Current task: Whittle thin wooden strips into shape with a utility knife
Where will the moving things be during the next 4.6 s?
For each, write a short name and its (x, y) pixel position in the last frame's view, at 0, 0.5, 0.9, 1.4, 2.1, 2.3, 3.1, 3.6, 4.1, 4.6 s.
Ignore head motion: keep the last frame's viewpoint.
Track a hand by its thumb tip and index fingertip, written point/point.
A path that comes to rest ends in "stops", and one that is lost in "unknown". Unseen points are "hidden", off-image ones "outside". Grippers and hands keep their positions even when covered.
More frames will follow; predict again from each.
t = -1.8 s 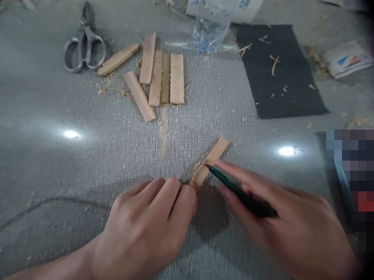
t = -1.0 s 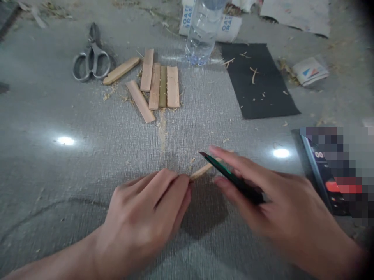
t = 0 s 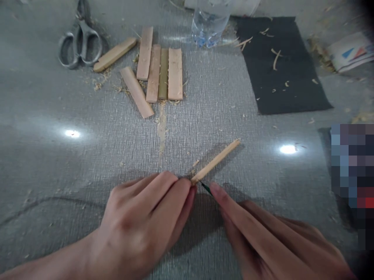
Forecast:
green and black utility knife: (207, 189) (208, 187) (206, 185) (206, 184) (207, 187) (207, 187) (214, 171) (240, 193) (239, 201) (236, 204)
left hand: (186, 190)/(192, 190) (188, 190)/(195, 189) (188, 194)/(194, 189) (186, 196)/(195, 189) (186, 195)/(193, 192) (189, 196)/(193, 195) (188, 192)/(188, 200) (192, 194)/(194, 191) (192, 196)/(197, 192) (191, 194)/(197, 190)
right hand: (238, 217)/(219, 193) (242, 218)/(218, 191) (241, 230)/(212, 193) (250, 223)/(215, 189) (244, 221)/(207, 194) (242, 233)/(209, 201) (253, 203)/(225, 178) (237, 194)/(216, 175) (232, 200)/(211, 180) (223, 204)/(207, 181)

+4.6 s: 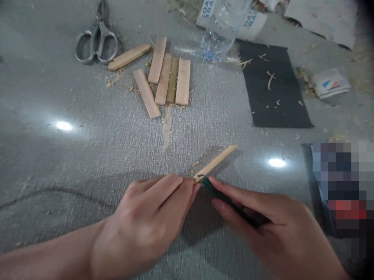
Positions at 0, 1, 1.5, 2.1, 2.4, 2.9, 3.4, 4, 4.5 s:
pale wooden strip with a pointed tip: (214, 163) (223, 160) (227, 163) (261, 194) (264, 203) (261, 195) (261, 210) (257, 208) (257, 184)
green and black utility knife: (230, 202) (226, 191) (224, 196) (233, 214) (231, 219) (229, 215) (229, 225) (233, 229) (235, 222)
left hand: (191, 191)/(197, 187) (198, 188)/(200, 183) (213, 182)/(207, 219) (232, 201)/(218, 241) (235, 207)/(223, 249) (226, 202)/(223, 238) (228, 207)/(211, 255) (229, 207)/(241, 270) (227, 200)/(230, 256)
right hand: (218, 202)/(205, 181) (222, 200)/(203, 193) (225, 204)/(214, 217) (237, 228)/(234, 254) (236, 232)/(242, 261) (231, 228)/(236, 256) (234, 241)/(237, 267) (244, 244)/(225, 268) (239, 233)/(220, 257)

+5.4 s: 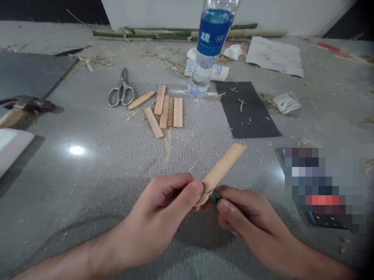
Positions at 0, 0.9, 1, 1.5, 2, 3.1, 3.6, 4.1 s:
pale wooden strip with a pointed tip: (220, 172) (208, 164) (206, 164) (202, 163) (199, 163) (213, 173) (216, 174) (210, 166)
green and black utility knife: (216, 198) (218, 195) (218, 194) (216, 195) (219, 188) (236, 193) (233, 195) (236, 185)
left hand: (202, 181)/(199, 213) (209, 198)/(210, 213) (210, 199)/(211, 212) (208, 197)/(208, 211) (210, 195)/(210, 209) (208, 205)/(203, 219) (209, 202)/(206, 220) (205, 195)/(202, 211)
right hand: (216, 202)/(210, 220) (216, 195)/(217, 219) (215, 195)/(217, 219) (215, 195)/(219, 219) (217, 186)/(221, 208) (214, 198)/(215, 198) (215, 201)/(215, 203) (224, 192)/(214, 186)

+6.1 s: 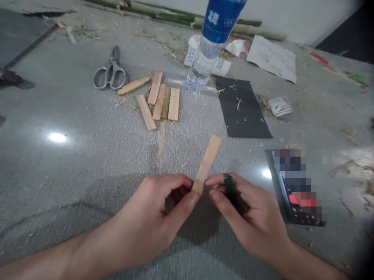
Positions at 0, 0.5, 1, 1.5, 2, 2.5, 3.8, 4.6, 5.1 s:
pale wooden strip with a pointed tip: (206, 165) (205, 170) (205, 170) (209, 171) (208, 170) (204, 170) (196, 172) (197, 172) (210, 171)
left hand: (200, 194)/(199, 208) (196, 203)/(199, 215) (197, 201)/(196, 214) (199, 198)/(200, 211) (197, 200)/(198, 212) (196, 203)/(198, 215) (198, 206)/(196, 217) (197, 206)/(195, 218) (195, 199)/(200, 209)

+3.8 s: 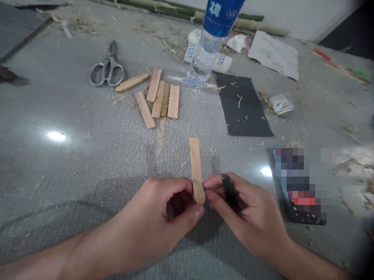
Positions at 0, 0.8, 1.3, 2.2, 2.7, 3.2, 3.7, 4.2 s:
pale wooden strip with a pointed tip: (196, 171) (197, 171) (210, 170) (197, 208) (201, 203) stops
green and black utility knife: (229, 191) (229, 192) (230, 191) (225, 198) (226, 192) stops
left hand: (198, 206)/(197, 217) (197, 206)/(195, 218) (196, 199)/(200, 209) (189, 173)/(194, 172) (201, 199)/(213, 201) (200, 197)/(213, 199) (200, 196)/(212, 200) (199, 195)/(211, 202)
right hand: (206, 193)/(203, 189) (207, 193)/(203, 190) (206, 193)/(205, 194) (199, 207)/(199, 209) (200, 209)/(203, 211) stops

